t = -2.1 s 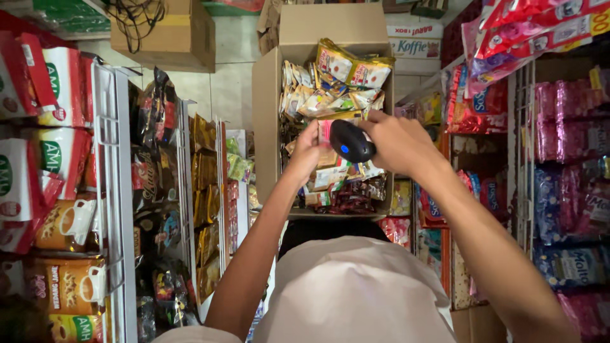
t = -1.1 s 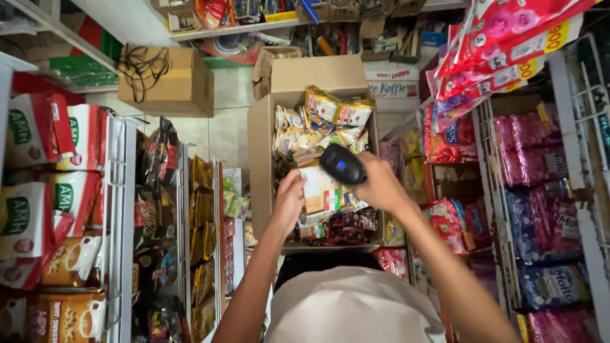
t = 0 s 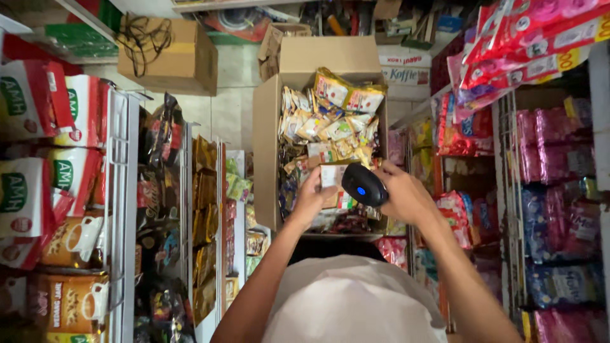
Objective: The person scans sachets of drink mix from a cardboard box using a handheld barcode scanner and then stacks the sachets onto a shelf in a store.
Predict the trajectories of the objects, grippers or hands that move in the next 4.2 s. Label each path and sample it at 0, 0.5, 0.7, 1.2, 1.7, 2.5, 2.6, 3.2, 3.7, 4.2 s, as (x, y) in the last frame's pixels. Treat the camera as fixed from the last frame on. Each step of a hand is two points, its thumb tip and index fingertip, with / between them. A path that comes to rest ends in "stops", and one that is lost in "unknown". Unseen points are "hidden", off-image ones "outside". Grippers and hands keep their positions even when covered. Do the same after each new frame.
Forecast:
black handheld barcode scanner: (364, 185) (364, 170) (372, 153) (368, 160) (357, 182) (384, 149) (379, 153) (359, 178) (386, 146) (372, 160)
strip of Good Day cappuccino sachets: (336, 185) (344, 191) (345, 172) (342, 175) (341, 176) (351, 165) (349, 171) (342, 170) (352, 181) (346, 160)
left hand: (337, 189)/(333, 169) (341, 186)/(341, 175) (336, 183)/(342, 179) (338, 183)/(336, 167) (341, 189)/(337, 170) (333, 173)/(340, 163) (338, 175)/(340, 164) (338, 185)/(334, 163) (336, 173)/(339, 162) (342, 177)/(343, 164)
right hand: (382, 201)/(374, 178) (373, 189)/(374, 166) (364, 159)/(364, 163) (360, 181)/(362, 165) (390, 201)/(374, 168) (369, 174)/(377, 164) (366, 181)/(373, 171) (388, 205)/(378, 174) (373, 161)/(376, 156) (387, 185)/(386, 160)

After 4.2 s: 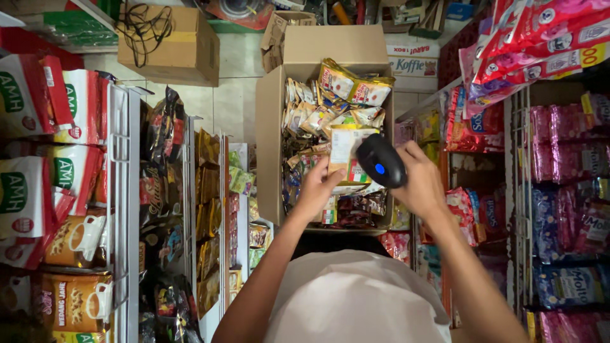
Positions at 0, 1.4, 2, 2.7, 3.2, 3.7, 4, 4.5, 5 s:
black handheld barcode scanner: (381, 161) (395, 151) (367, 178) (385, 195) stops
strip of Good Day cappuccino sachets: (349, 154) (331, 149) (320, 149) (330, 156) (339, 147) (371, 123) (397, 119) (391, 123) (348, 167)
left hand: (344, 172)/(345, 158) (325, 166)/(325, 155) (317, 167)/(314, 154) (323, 141)/(322, 125) (317, 179)/(336, 163) (330, 164)/(321, 151) (336, 194)/(328, 178) (340, 170)/(343, 165) (339, 151)/(344, 145)
right hand: (391, 180)/(390, 155) (387, 172)/(391, 162) (360, 199)/(372, 186) (331, 177)/(331, 172) (354, 136)/(342, 129) (371, 143)/(373, 124) (399, 145)/(398, 123) (386, 133)/(393, 118) (377, 173)/(361, 157)

